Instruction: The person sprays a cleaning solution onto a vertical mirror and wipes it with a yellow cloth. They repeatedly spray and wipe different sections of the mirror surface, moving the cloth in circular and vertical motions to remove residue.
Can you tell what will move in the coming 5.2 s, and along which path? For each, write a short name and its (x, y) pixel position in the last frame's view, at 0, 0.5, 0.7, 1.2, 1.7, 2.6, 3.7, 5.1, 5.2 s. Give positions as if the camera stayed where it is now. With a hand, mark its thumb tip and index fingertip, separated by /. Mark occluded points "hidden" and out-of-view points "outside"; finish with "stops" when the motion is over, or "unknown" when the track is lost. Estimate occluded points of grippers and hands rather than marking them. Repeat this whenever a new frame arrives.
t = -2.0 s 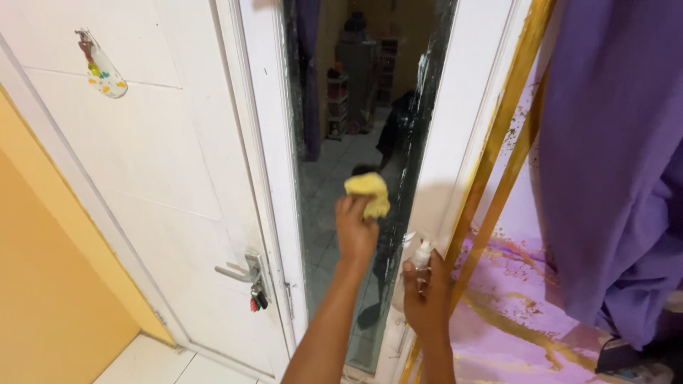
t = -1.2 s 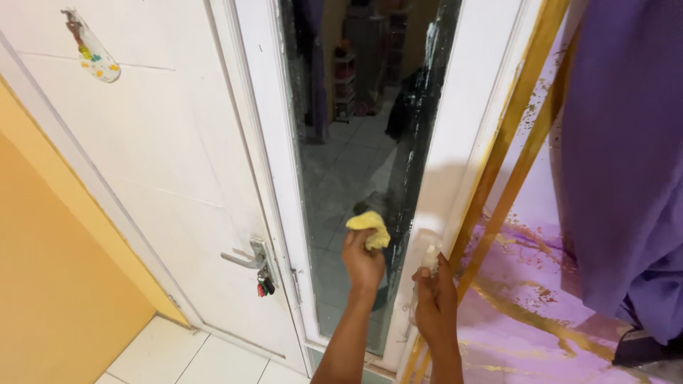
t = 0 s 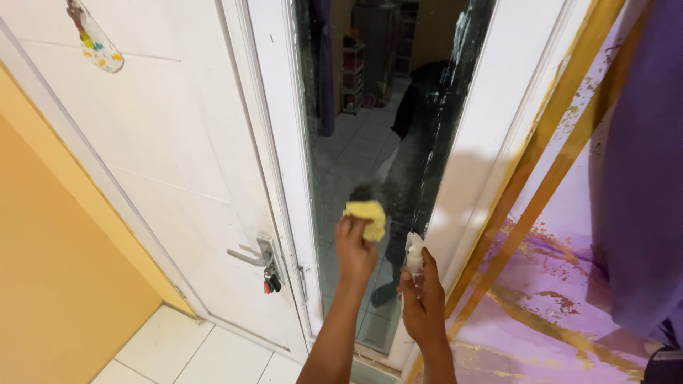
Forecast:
yellow cloth: (366, 218) (369, 189) (371, 222) (380, 188) (366, 208) (344, 197) (328, 169) (349, 184) (356, 207)
small clear spray bottle: (414, 261) (416, 262) (415, 263) (422, 266) (414, 267) (401, 265) (391, 255) stops
left hand: (363, 240)/(369, 220) (364, 214)/(371, 196) (366, 244)/(372, 226) (375, 214)/(383, 195) (361, 232)/(367, 214) (344, 220)/(345, 201) (328, 195)/(331, 177) (352, 207)/(353, 190) (357, 228)/(361, 213)
right hand: (403, 272)/(420, 248) (407, 274)/(425, 251) (407, 274)/(424, 253) (414, 277)/(432, 255) (406, 277)/(422, 254) (392, 275)/(405, 252) (383, 265)/(395, 242) (390, 266)/(396, 242) (390, 265)/(396, 241)

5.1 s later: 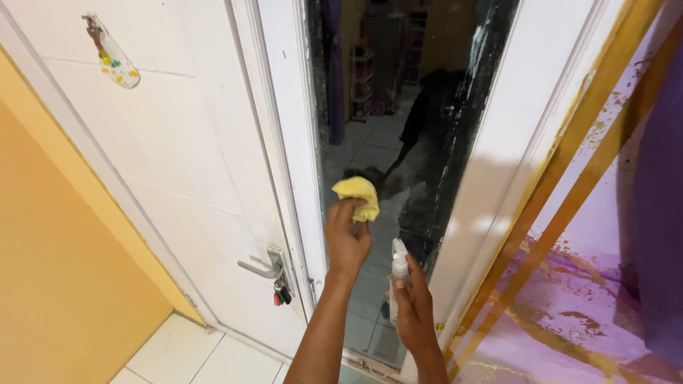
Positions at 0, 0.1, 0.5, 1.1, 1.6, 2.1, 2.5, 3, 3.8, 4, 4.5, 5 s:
yellow cloth: (359, 196) (365, 220) (367, 238) (381, 265) (426, 241) (401, 250) (413, 204) (411, 231) (409, 244) (405, 246) (418, 209) (425, 215)
small clear spray bottle: (398, 273) (400, 273) (385, 274) (362, 297) (350, 290) (359, 287) (359, 286) (351, 290) (356, 294) (354, 293) (352, 291) (364, 292)
left hand: (361, 220)/(362, 203) (366, 240)/(370, 226) (364, 247)/(352, 224) (367, 271)/(364, 247) (355, 266)/(348, 247) (353, 258)/(364, 246) (354, 260)/(363, 248) (346, 263)/(353, 250) (353, 266)/(360, 255) (351, 266)/(357, 254) (344, 264)/(351, 252) (351, 262)/(372, 268)
right hand: (399, 280)/(405, 256) (400, 279)/(406, 255) (380, 281)/(386, 261) (399, 281)/(378, 271) (435, 237)/(439, 229) (398, 266)/(397, 245) (411, 220)/(411, 199) (401, 251)/(407, 227) (409, 264)/(409, 240) (412, 263)/(409, 240) (418, 230)/(423, 205) (428, 233)/(432, 209)

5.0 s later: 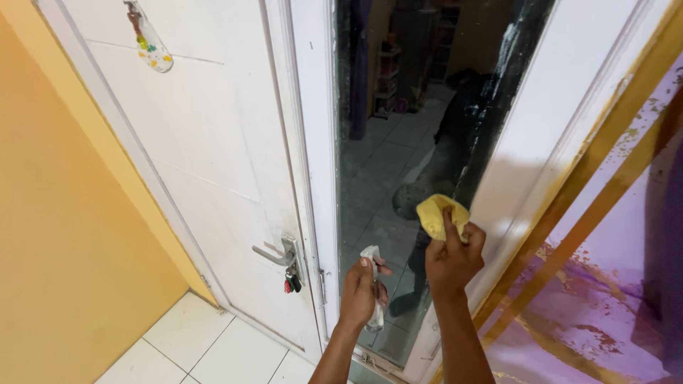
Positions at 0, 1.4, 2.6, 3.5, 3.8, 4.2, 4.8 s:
yellow cloth: (442, 217) (438, 209) (435, 222) (411, 249) (416, 241) (399, 260) (402, 242)
small clear spray bottle: (374, 288) (346, 275) (351, 279) (356, 287) stops
left hand: (363, 257)/(384, 265) (337, 247)/(353, 250) (348, 256)/(359, 252) (350, 265)/(363, 261) (351, 275)/(363, 262) stops
right hand: (443, 236)/(449, 212) (441, 225)/(446, 204) (442, 238)/(443, 215) (419, 269)/(416, 242) (423, 261)/(422, 235) (407, 279)/(404, 253) (410, 260)/(407, 234)

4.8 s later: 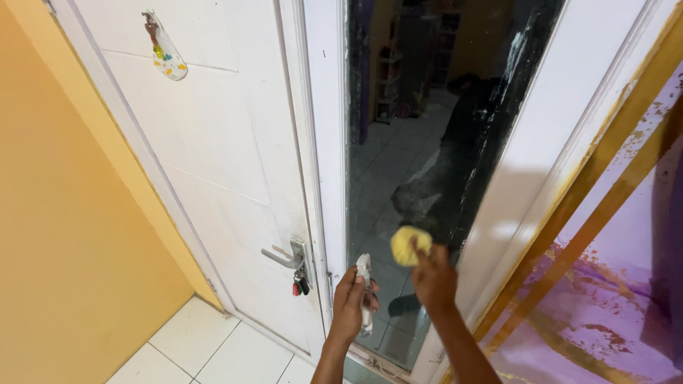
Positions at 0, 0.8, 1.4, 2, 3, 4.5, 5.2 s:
yellow cloth: (410, 245) (403, 262) (400, 264) (394, 261) (416, 205) (402, 240) (386, 254)
small clear spray bottle: (365, 294) (361, 291) (361, 291) (359, 288) (356, 288) stops
left hand: (360, 275)/(370, 269) (357, 271)/(367, 270) (361, 270)/(368, 266) (362, 270)/(366, 264) (353, 275)/(361, 262) stops
right hand: (418, 263)/(415, 237) (409, 277)/(404, 252) (409, 279)/(404, 253) (404, 278)/(398, 255) (421, 223)/(419, 202) (408, 255)/(405, 237) (391, 269)/(388, 249)

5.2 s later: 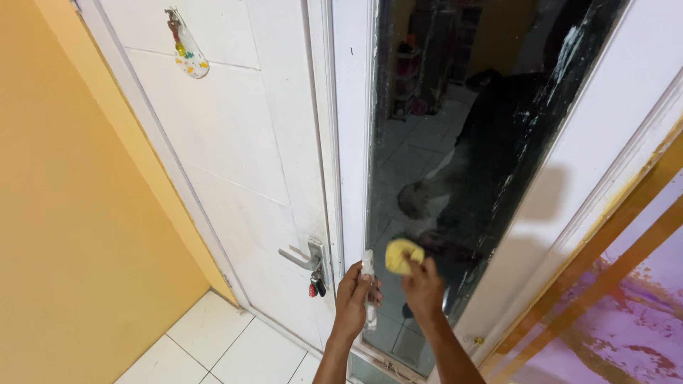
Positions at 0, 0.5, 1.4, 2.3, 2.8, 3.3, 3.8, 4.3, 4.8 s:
yellow cloth: (403, 256) (426, 210) (395, 262) (405, 212) (391, 247) (381, 235) (392, 211) (407, 205) (398, 250)
small clear spray bottle: (369, 290) (367, 290) (361, 291) (364, 291) (441, 293) (386, 290) (357, 260) (365, 280) (388, 200)
left hand: (367, 276)/(373, 264) (364, 275)/(370, 263) (359, 278)/(362, 264) (366, 274)/(369, 262) (449, 309)/(429, 270) (399, 292)/(390, 257) (352, 237)/(363, 231) (365, 267)/(375, 272) (387, 192)/(400, 196)
right hand: (409, 271)/(406, 251) (427, 224)/(430, 210) (400, 271)/(397, 254) (409, 223)/(410, 210) (398, 255)/(397, 240) (393, 247)/(396, 236) (400, 227)/(396, 207) (410, 218)/(411, 201) (399, 260)/(397, 250)

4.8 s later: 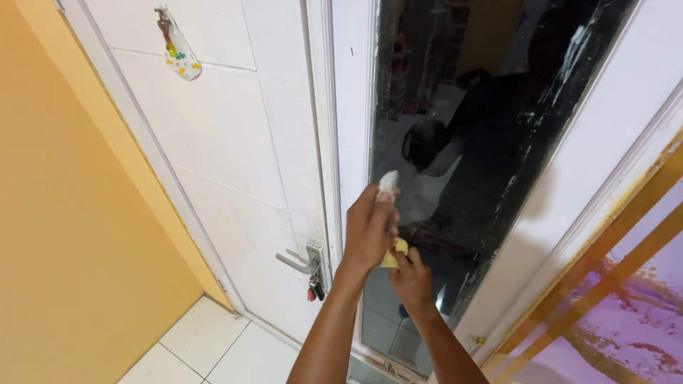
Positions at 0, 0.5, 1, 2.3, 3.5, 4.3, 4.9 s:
yellow cloth: (396, 252) (390, 249) (377, 245) (374, 235) (376, 232) (389, 256) (395, 250)
small clear spray bottle: (387, 203) (373, 237) (435, 208) (356, 255) (359, 272) (362, 279) (369, 278)
left hand: (387, 195)/(399, 199) (377, 226)/(383, 237) (440, 208)/(429, 216) (352, 232)/(362, 227) (350, 249)/(363, 242) (354, 255)/(368, 249) (363, 263)/(371, 245)
right hand: (397, 261)/(394, 251) (393, 260)/(393, 247) (394, 260)/(396, 250) (386, 246)/(380, 237) (387, 245)/(382, 233) (401, 262)/(399, 256) (405, 259)/(401, 245)

